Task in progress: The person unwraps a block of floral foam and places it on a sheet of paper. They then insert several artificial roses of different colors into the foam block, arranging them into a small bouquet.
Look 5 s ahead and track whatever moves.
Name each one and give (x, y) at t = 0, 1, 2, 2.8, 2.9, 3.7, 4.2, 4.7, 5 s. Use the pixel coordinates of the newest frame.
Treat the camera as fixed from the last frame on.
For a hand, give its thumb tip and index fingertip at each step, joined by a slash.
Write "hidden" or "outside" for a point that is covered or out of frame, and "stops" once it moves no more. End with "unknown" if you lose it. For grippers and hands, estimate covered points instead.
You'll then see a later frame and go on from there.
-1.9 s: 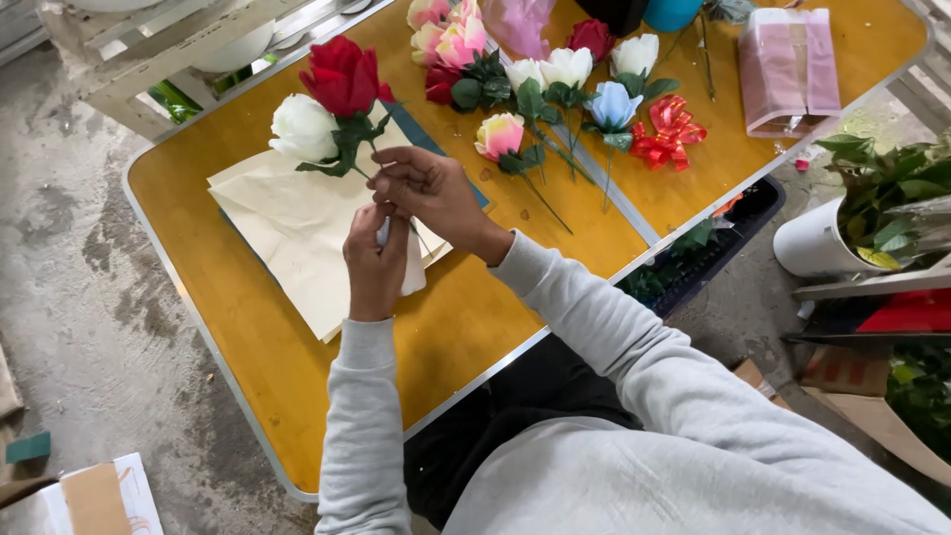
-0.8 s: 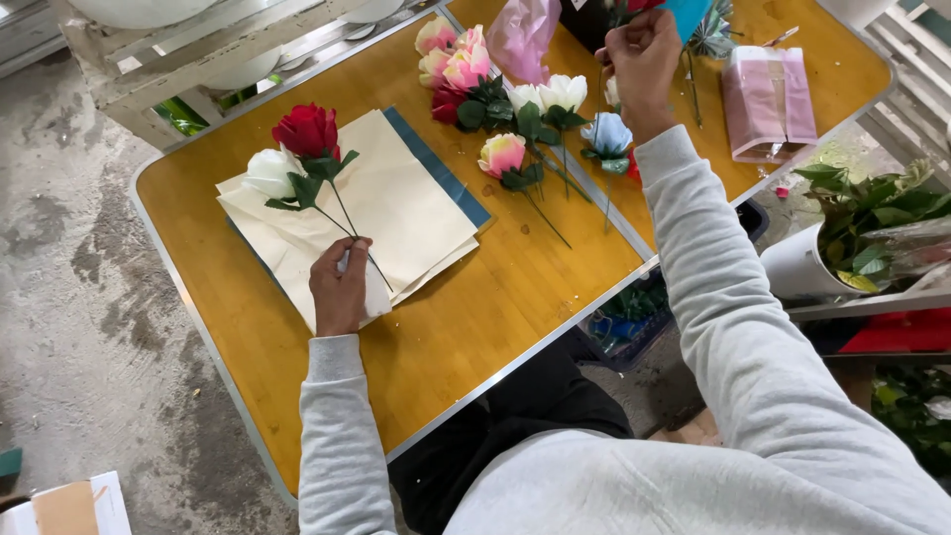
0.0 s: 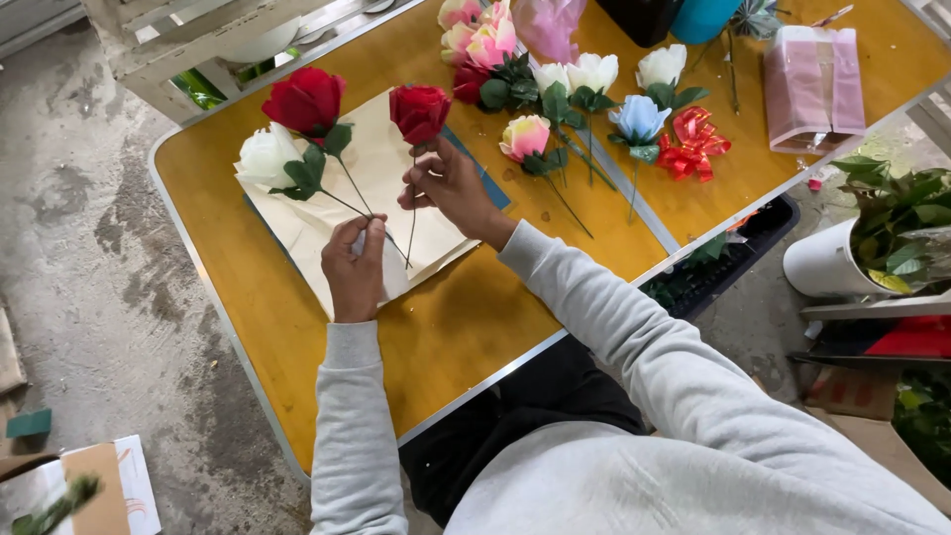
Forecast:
white foam block: (389, 270) (400, 279) (343, 281) (357, 289) (353, 286) (369, 288) stops
white artificial rose: (267, 158) (293, 171) (316, 190) stops
red rose with leaves: (305, 100) (336, 131) (342, 143) stops
red rose with bare stem: (419, 111) (400, 129) (388, 140) stops
white artificial rose: (591, 73) (591, 73) (591, 73) (586, 112) (530, 160) (607, 71) stops
pink and yellow rose: (525, 137) (525, 137) (525, 137) (525, 137) (525, 137) (525, 137) (533, 117) (411, 145) (394, 162)
left hand: (373, 219)/(382, 215) (392, 226)/(396, 224) (308, 233)/(321, 236) (338, 239)/(342, 237) (329, 234)/(335, 233) (341, 239)/(351, 242) (342, 238)/(352, 239) (343, 240)/(353, 243) (346, 238)/(354, 235)
right hand: (410, 169)/(408, 149) (410, 185)/(404, 169) (597, 138)/(594, 133) (569, 166)/(585, 150) (523, 194)/(531, 170) (621, 142)/(625, 128) (545, 176)/(541, 179) (421, 225)/(421, 214) (397, 236)/(400, 225)

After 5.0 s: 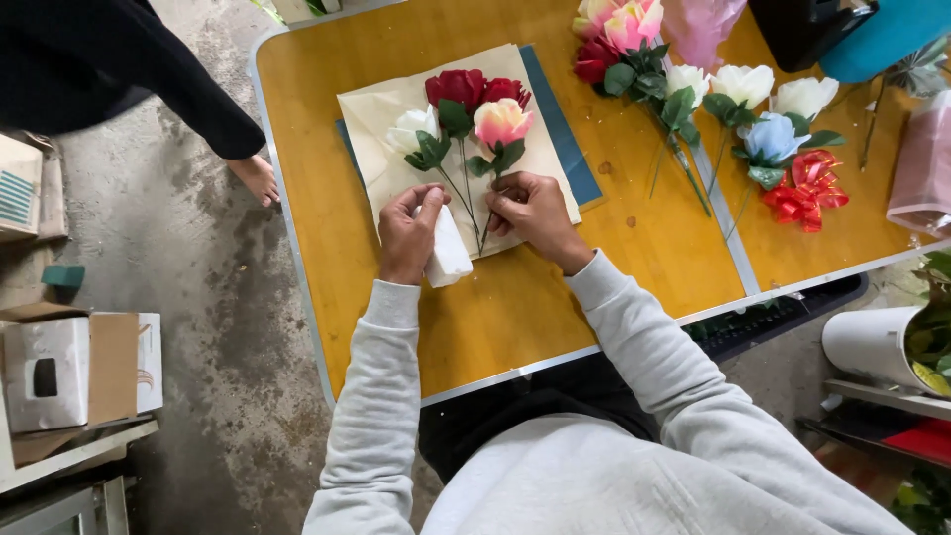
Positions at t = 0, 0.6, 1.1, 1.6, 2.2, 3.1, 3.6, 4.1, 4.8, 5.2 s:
white foam block: (447, 247) (458, 256) (460, 254) (463, 256) (462, 250) (456, 250) (449, 256) (443, 259) (417, 240) (425, 244)
red rose with bare stem: (505, 94) (505, 94) (505, 94) (505, 94) (505, 94) (505, 94) (505, 94) (505, 94) (462, 90) (503, 52)
pink and yellow rose: (502, 122) (524, 114) (553, 122) (513, 115) (520, 115) (500, 115) stops
light blue rose: (773, 138) (773, 138) (773, 138) (773, 138) (773, 138) (667, 98) (556, 77) (447, 103) (314, 106) (335, 106)
left hand: (436, 187)/(442, 186) (462, 199)/(462, 194) (462, 196)/(466, 191) (461, 198)/(465, 193) (456, 194)/(461, 191) (446, 194)/(454, 192) (442, 195)/(455, 196) (458, 203)/(457, 197) (407, 184)/(401, 176) (413, 181)/(413, 174)
right hand: (487, 198)/(490, 188) (509, 188)/(511, 172) (549, 184)/(545, 183) (487, 189)/(489, 172) (513, 180)/(510, 168) (625, 167)/(641, 158) (521, 148)/(522, 144) (453, 178)/(460, 174) (482, 153)/(484, 146) (505, 132)/(514, 131)

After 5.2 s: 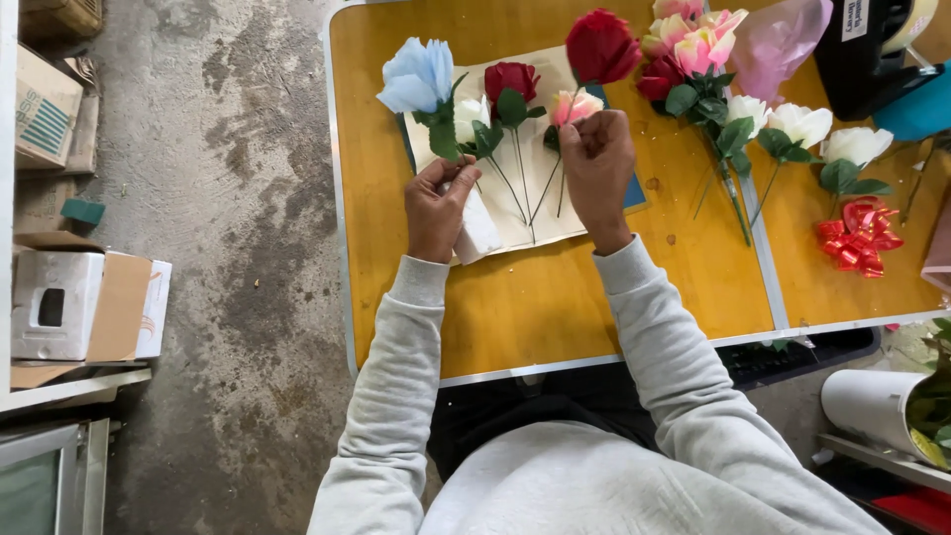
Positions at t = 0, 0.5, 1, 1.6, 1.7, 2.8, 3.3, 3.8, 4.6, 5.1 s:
white foam block: (475, 226) (462, 234) (482, 219) (476, 218) (473, 223) (475, 222) (477, 227) (480, 228) (524, 216) (475, 161)
red rose with leaves: (511, 82) (511, 82) (511, 82) (496, 57) (520, 45) (534, 80) stops
red rose with bare stem: (602, 46) (834, 125) (638, 83) (537, 99) (537, 99) (537, 99) (615, 49) (887, 112) (846, 130) (846, 130)
light blue rose: (416, 76) (402, 87) (407, 77) (401, 89) (401, 90) (408, 87) (416, 87) (422, 90) (569, 75) (660, 47)
left hand: (476, 161)/(476, 155) (462, 180)/(459, 169) (478, 162)/(473, 155) (464, 167)/(465, 159) (464, 165)/(465, 159) (467, 168)/(469, 162) (470, 172)/(473, 168) (475, 172)/(477, 167) (545, 171)/(548, 164) (494, 157)/(480, 120)
right hand: (573, 129)/(583, 130) (752, 177)/(741, 202) (611, 165)/(617, 177) (515, 146)/(517, 137) (520, 134)/(521, 129) (552, 144)/(562, 134) (615, 120)/(616, 118) (832, 177)/(832, 178) (539, 149)/(538, 161) (584, 132)/(581, 106)

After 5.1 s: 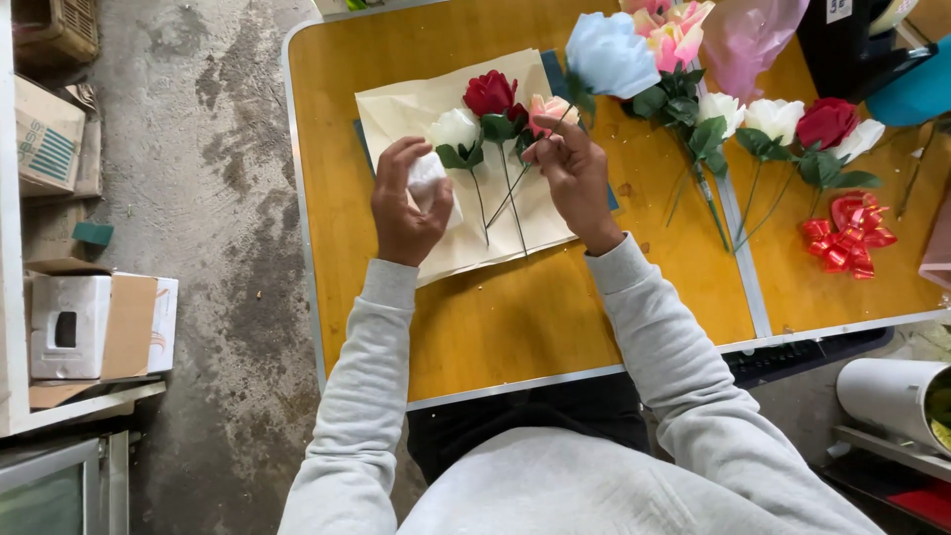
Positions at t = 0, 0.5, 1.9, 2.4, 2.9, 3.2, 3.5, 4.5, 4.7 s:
white foam block: (428, 184) (426, 169) (448, 182) (429, 177) (416, 171) (410, 172) (423, 171) (431, 178) (433, 175)
light blue rose: (611, 55) (628, 34) (618, 37) (625, 49) (576, 69) (566, 78) (555, 76) stops
left hand: (447, 179)/(429, 143) (457, 183)/(410, 133) (477, 204)/(434, 179) (463, 194)/(409, 149) (451, 186)/(407, 155) (445, 182)/(401, 153) (450, 185)/(410, 154) (456, 198)/(422, 161) (458, 197)/(422, 160)
right hand: (542, 145)/(536, 119) (573, 126)/(570, 110) (570, 126)/(574, 120) (567, 129)/(574, 121) (566, 145)/(566, 142) (568, 148)/(570, 141) (537, 148)/(540, 160) (595, 127)/(594, 127) (503, 199)/(526, 205)

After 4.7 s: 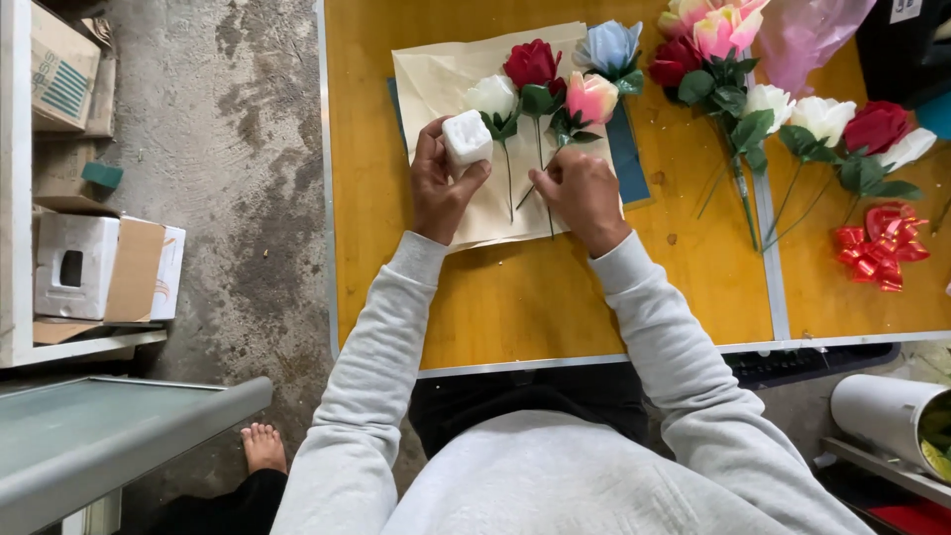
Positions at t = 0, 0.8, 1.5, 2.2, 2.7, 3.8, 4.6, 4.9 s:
white foam block: (467, 140) (493, 147) (492, 162) (483, 157) (485, 156) (486, 167) (530, 212) (529, 207)
red rose with leaves: (532, 64) outside outside hidden hidden hidden outside outside
left hand: (490, 165)/(457, 123) (508, 175)/(485, 124) (514, 185)/(490, 124) (503, 181)/(483, 128) (503, 178)/(487, 128) (499, 178)/(487, 132) (543, 213)/(538, 177) (541, 210)/(536, 175)
right hand: (531, 173)/(554, 182) (582, 33)/(588, 37) (521, 49)/(512, 40) (498, 69)/(503, 70) (503, 63)/(508, 66) (498, 66)/(509, 79) (548, 123)/(545, 122) (533, 122)/(530, 120)

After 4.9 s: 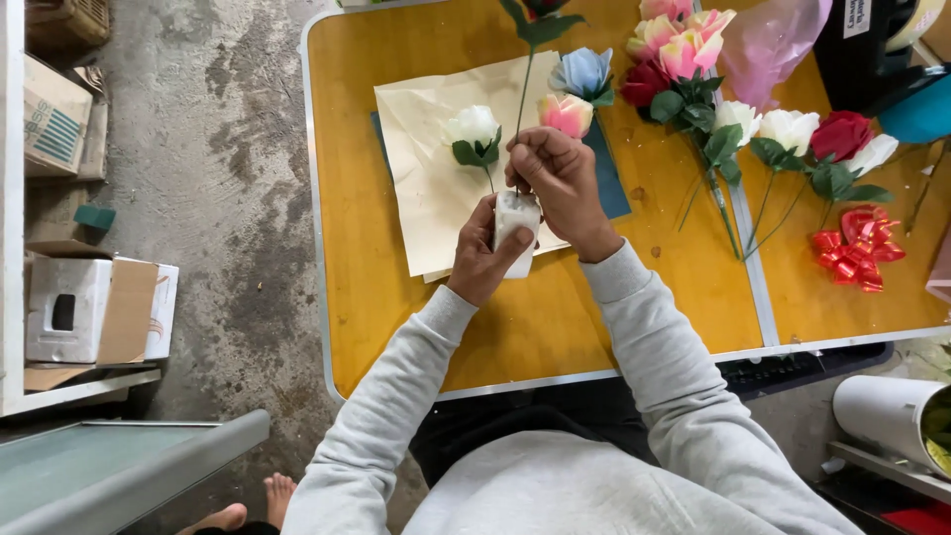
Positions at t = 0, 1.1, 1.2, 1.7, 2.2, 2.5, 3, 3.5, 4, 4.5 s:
red rose with leaves: (544, 3) hidden hidden (546, 25) (587, 31) (590, 34) (557, 33) (577, 39) (586, 44) (567, 45)
left hand: (528, 233)/(521, 199) (521, 225)/(511, 191) (519, 223)/(510, 192) (530, 232)/(514, 192) (528, 235)/(527, 188) (537, 236)/(523, 194) (527, 227)/(514, 193) (525, 228)/(520, 190) (524, 226)/(514, 192) (522, 226)/(507, 185)
right hand: (514, 149)/(511, 148) (505, 144)/(505, 145) (506, 146)/(505, 146) (503, 146)/(511, 148) (536, 137)/(527, 146) (529, 134)/(531, 148) (514, 145)/(520, 157) (524, 141)/(515, 145) (516, 146)/(531, 163) (505, 149)/(515, 164)

